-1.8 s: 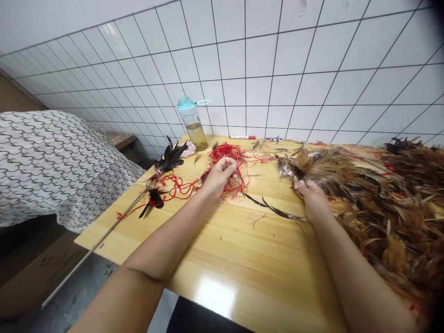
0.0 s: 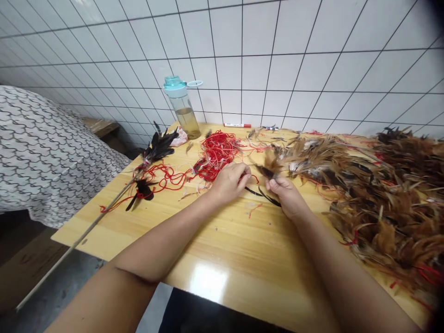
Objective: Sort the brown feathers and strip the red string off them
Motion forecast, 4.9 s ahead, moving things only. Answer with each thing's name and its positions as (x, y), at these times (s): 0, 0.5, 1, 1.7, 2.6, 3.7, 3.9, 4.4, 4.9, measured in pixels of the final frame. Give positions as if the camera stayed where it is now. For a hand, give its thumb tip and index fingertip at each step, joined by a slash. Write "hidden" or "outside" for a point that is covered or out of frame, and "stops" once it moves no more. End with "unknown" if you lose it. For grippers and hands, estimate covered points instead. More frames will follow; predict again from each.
small bunch of brown feathers: (268, 169) (271, 167) (271, 166) (271, 166) (250, 198) (263, 196) (247, 198) (266, 167) (267, 168)
short piece of red string: (256, 179) (260, 178) (265, 182) (267, 184) (257, 188) (256, 191) (256, 191) (262, 181) (265, 181)
left hand: (248, 175)/(248, 176) (251, 179)/(251, 181) (255, 183)/(258, 177) (260, 188)/(260, 192) (255, 184)/(255, 186) (262, 189)/(260, 192) (255, 185)/(254, 188) (258, 181)/(258, 184) (261, 185)/(262, 187)
right hand: (269, 179)/(270, 188) (270, 176)/(271, 183) (270, 176)/(270, 183) (274, 179)/(272, 185) (263, 195)/(260, 197) (269, 189)/(266, 193) (259, 193)/(258, 200) (261, 183)/(268, 189) (260, 184)/(267, 186)

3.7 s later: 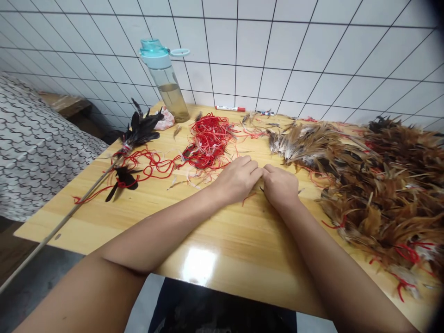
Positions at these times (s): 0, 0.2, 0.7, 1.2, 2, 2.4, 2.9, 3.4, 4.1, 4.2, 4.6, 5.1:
small bunch of brown feathers: (258, 184) (242, 186) (262, 153) (264, 155) (257, 160) (256, 160) (257, 161) (258, 165) (264, 166) (265, 165) (268, 162) (269, 160)
short piece of red string: (251, 178) (251, 179) (258, 169) (262, 169) (255, 174) (252, 175) (253, 175) (252, 167) (255, 168) stops
left hand: (258, 177)/(255, 180) (250, 172)/(249, 176) (254, 168)/(254, 172) (257, 173)/(258, 174) (258, 167)/(255, 169) (254, 170)/(258, 168) (255, 173)/(259, 169) (257, 172)/(256, 172) (257, 168)/(253, 165) (257, 168)/(253, 163) (258, 166)/(257, 165) (256, 169)/(259, 165)
right hand: (264, 177)/(261, 181) (254, 181)/(253, 188) (258, 171)/(264, 177) (256, 171)/(263, 174) (250, 175)/(257, 177) (250, 174)/(258, 179) (256, 163)/(258, 184) (254, 167)/(248, 181) (250, 176)/(246, 185) (250, 176)/(246, 184) (251, 173)/(248, 183) (252, 172)/(249, 182)

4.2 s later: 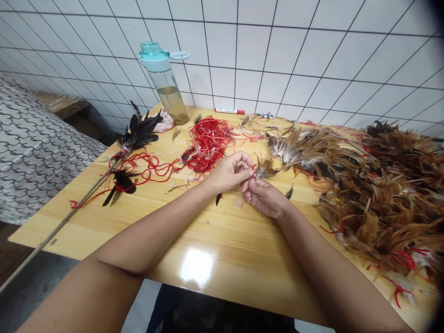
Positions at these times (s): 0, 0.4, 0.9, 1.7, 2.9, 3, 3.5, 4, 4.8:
small bunch of brown feathers: (264, 170) (266, 168) (267, 166) (269, 166) (254, 160) (254, 161) (251, 171) stops
left hand: (255, 173)/(251, 168) (256, 171)/(255, 170) (255, 174)/(258, 170) (257, 174)/(257, 171) (255, 177)/(254, 174) (253, 176)/(252, 173) (249, 178)/(249, 176) stops
right hand: (248, 181)/(244, 189) (250, 179)/(246, 188) (251, 178)/(248, 187) (251, 177)/(249, 187) (250, 173)/(255, 184) (249, 173)/(253, 184) (250, 179)/(253, 177) (251, 181)/(248, 180) (251, 181)/(250, 182)

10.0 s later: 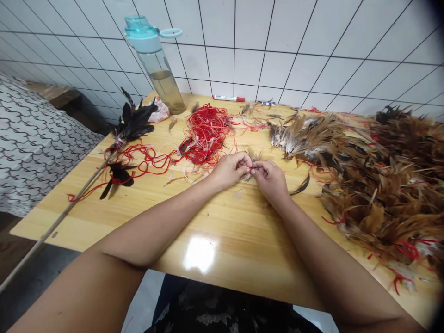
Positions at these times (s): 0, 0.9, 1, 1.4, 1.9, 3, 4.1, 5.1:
small bunch of brown feathers: (251, 166) (254, 164) (256, 164) (254, 166) (253, 167) (255, 168) (254, 152) (244, 148)
left hand: (249, 170)/(250, 168) (244, 169)/(245, 171) (244, 170)/(245, 172) (244, 168)/(245, 167) (251, 169)/(247, 167) (254, 167)/(248, 168) (258, 165)/(251, 164) (253, 158)/(249, 158)
right hand: (253, 170)/(250, 168) (261, 165)/(260, 166) (262, 165)/(262, 166) (260, 166)/(259, 167) (255, 172)/(252, 173) (258, 174)/(256, 175) (254, 169)/(253, 169) (252, 170)/(251, 167)

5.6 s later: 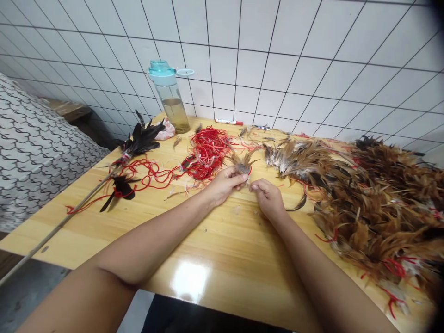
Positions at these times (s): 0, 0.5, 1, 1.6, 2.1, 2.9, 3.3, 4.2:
small bunch of brown feathers: (241, 166) (234, 162) (243, 166) (233, 160) (223, 154) (229, 156) (243, 168) hidden
short piece of red string: (249, 183) (247, 182) (250, 183) (246, 180) (258, 174) hidden hidden hidden
left hand: (251, 176)/(247, 176) (246, 170)/(240, 169) (254, 178)/(249, 173) (244, 168)/(238, 166) (235, 161)/(232, 162) (238, 166)/(236, 164) (248, 181)/(245, 174) unknown
right hand: (254, 186)/(248, 191) (253, 185)/(250, 188) (252, 185)/(248, 187) (252, 189)/(249, 196) (262, 182)/(259, 189) (285, 177)/(289, 168) (273, 179)/(276, 168) (265, 185)/(260, 182)

